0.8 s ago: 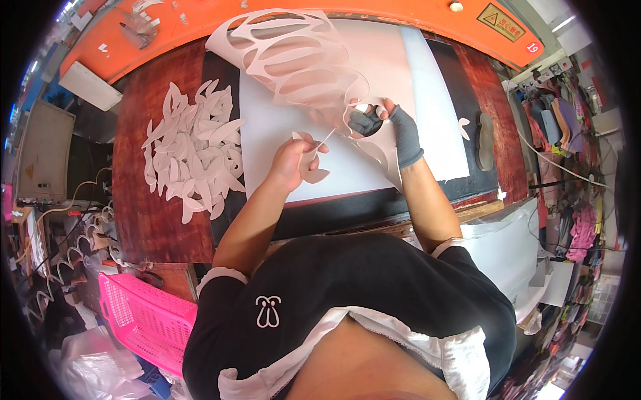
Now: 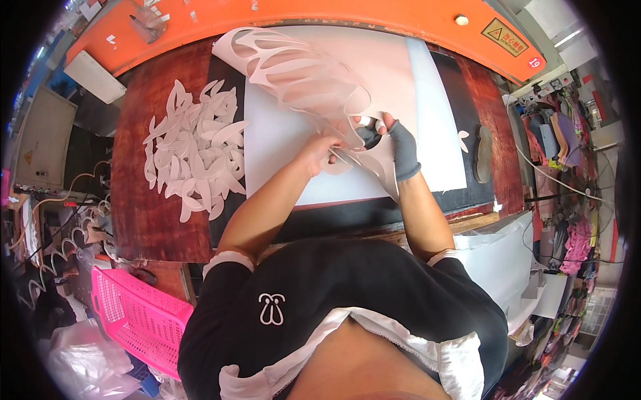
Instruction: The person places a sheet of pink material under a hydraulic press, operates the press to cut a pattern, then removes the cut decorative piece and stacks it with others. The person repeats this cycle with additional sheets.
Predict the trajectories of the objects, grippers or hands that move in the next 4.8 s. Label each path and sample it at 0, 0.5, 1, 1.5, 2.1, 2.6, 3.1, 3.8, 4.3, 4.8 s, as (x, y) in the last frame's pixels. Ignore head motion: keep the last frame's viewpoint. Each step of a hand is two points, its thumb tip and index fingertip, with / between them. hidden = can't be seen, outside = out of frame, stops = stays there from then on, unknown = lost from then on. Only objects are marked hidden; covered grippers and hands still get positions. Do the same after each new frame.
pink sheet with cut-out holes: (330, 82) (332, 82) (338, 91) (340, 105) (344, 100) (355, 89) (358, 95) (358, 107) (357, 105) (360, 101)
bunch of pink cut pieces: (335, 163) (311, 142) (194, 146) hidden hidden hidden hidden hidden hidden hidden
pink V-shaped cut piece: hidden hidden hidden hidden hidden (323, 199) (355, 162) (366, 171) (356, 179) (261, 168)
left hand: (338, 135)/(342, 133) (311, 120)/(311, 116) (206, 145)/(187, 136) (361, 175)/(359, 171) (356, 167)/(353, 168) (316, 164)/(316, 164) (357, 123)/(358, 135) (358, 138)/(362, 147) (343, 149)/(343, 160) (306, 132)/(285, 121)
right hand: (389, 115)/(385, 131) (403, 111)/(399, 125) (396, 113)/(391, 122) (357, 184)/(353, 185) (380, 148)/(370, 155) (414, 117)/(403, 121) (401, 111)/(394, 114) (397, 113)/(388, 113) (395, 111)/(386, 113) (401, 110)/(393, 111)

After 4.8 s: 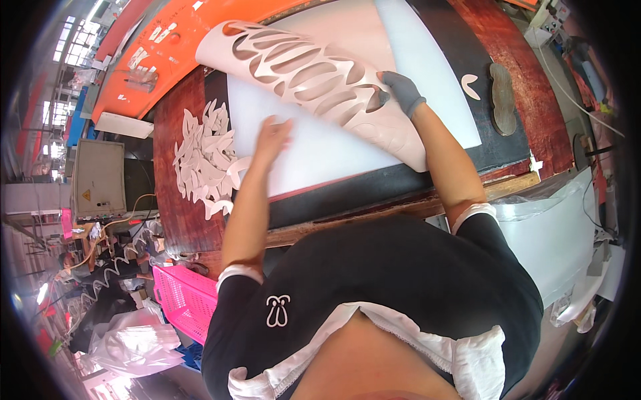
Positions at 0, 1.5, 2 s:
pink sheet with cut-out holes: (330, 78) (327, 76) (320, 86)
pink V-shaped cut piece: hidden (351, 162) (362, 186)
left hand: (286, 124)/(272, 118) (351, 123)/(351, 126) (364, 151)/(363, 137)
right hand: (377, 72)/(372, 76) (390, 123)/(389, 132) (384, 112)/(379, 120)

